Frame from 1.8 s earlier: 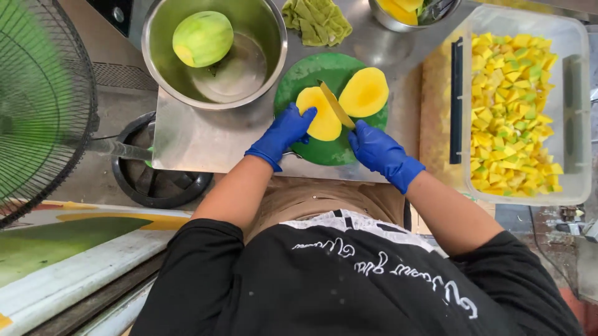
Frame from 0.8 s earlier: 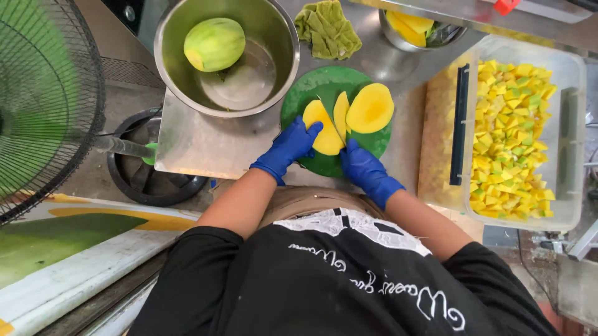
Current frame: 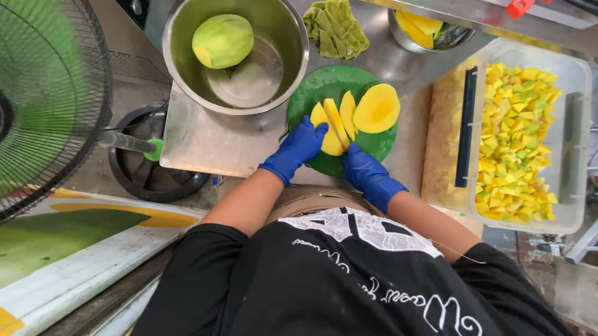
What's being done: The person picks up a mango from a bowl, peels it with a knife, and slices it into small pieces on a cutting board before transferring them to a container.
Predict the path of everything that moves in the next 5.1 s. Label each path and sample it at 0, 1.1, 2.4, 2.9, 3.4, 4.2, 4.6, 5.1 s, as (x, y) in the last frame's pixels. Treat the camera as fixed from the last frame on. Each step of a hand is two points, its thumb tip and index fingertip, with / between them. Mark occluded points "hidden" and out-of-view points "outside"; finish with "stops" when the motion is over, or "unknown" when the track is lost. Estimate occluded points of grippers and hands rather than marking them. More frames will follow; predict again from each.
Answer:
kitchen knife: (338, 135) (332, 132) (333, 132) (401, 166) (411, 166) (365, 150) (350, 145) (346, 141)
peeled mango half: (331, 126) (331, 126) (331, 126) (344, 117) (354, 81) (343, 83) stops
peeled mango half: (377, 108) (377, 108) (377, 108) (377, 108) (377, 108) (331, 134) (331, 140) (338, 133)
left hand: (326, 121)/(312, 119) (317, 124)/(312, 131) (319, 113)/(310, 117) (359, 139)/(324, 91) (343, 113)/(348, 66) (319, 122)/(308, 108) (317, 127)/(303, 116) (319, 133)/(307, 119)
right hand: (345, 156)/(350, 153) (339, 147)/(342, 148) (335, 148)/(339, 146) (394, 179)/(394, 183) (403, 186)/(402, 188) (374, 174)/(377, 160) (361, 169)/(364, 165) (349, 157)/(352, 153)

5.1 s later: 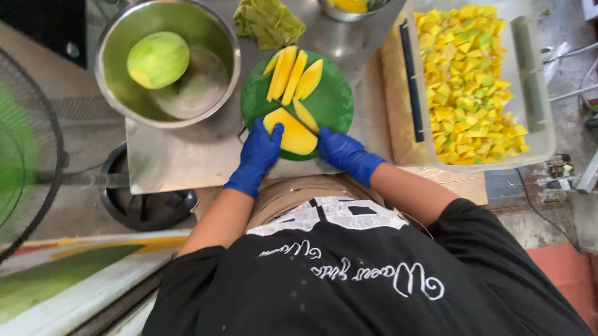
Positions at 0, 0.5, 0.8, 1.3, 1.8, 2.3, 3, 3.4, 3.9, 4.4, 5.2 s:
kitchen knife: (311, 127) (306, 134) (303, 129) (301, 132) (288, 132) (300, 132) (284, 123) (291, 124) (285, 119) (306, 135) (305, 132)
left hand: (279, 127)/(265, 116) (275, 125)/(264, 126) (276, 126)/(264, 125) (273, 126)/(266, 129) (261, 132)/(256, 133) (270, 124)/(267, 123) (274, 128)/(271, 130) (263, 119)/(256, 121) (265, 119)/(261, 123) (304, 96)/(294, 80) (297, 115)/(271, 87)
right hand: (319, 142)/(321, 138) (321, 152)/(326, 148) (316, 145)/(317, 145) (319, 153)/(323, 147) (301, 150)/(305, 143) (315, 151)/(317, 145) (303, 143)/(304, 141) (305, 144)/(312, 143) (294, 137)/(301, 140) (310, 151)/(317, 148) (312, 144)/(317, 146)

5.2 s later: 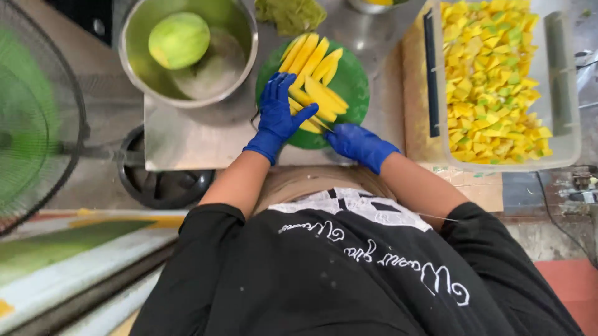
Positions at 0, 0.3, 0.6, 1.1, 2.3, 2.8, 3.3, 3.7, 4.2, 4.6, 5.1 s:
kitchen knife: (320, 123) (314, 113) (317, 115) (329, 116) (378, 106) (367, 110) (308, 136) (357, 128) (362, 123) (367, 124) (303, 116)
peeled mango half: (316, 104) (316, 104) (316, 104) (316, 104) (331, 100) (314, 98) (314, 98) (314, 98) (314, 98) (306, 97) (302, 96)
long mango slice with green edge: hidden (332, 95) (332, 95) (332, 95) hidden (316, 77) (259, 78) (294, 124) (313, 132) (301, 117) (283, 119)
left hand: (313, 104)/(289, 75) (312, 110)/(278, 75) (305, 122)/(287, 108) (297, 135)/(293, 115) (318, 96)/(340, 76) (317, 91)/(302, 79) (264, 77)/(263, 70) (296, 128)/(289, 115) (306, 138)/(296, 126) (290, 121)/(287, 107) (267, 119)/(255, 99)
right hand: (325, 136)/(331, 138) (322, 126)/(335, 144) (323, 126)/(338, 145) (330, 123)/(343, 137) (375, 124)/(376, 135) (366, 129)/(367, 139) (321, 148)/(333, 149) (367, 145)/(377, 155) (369, 141)/(373, 152) (372, 143)/(375, 151) (328, 137)/(307, 115)

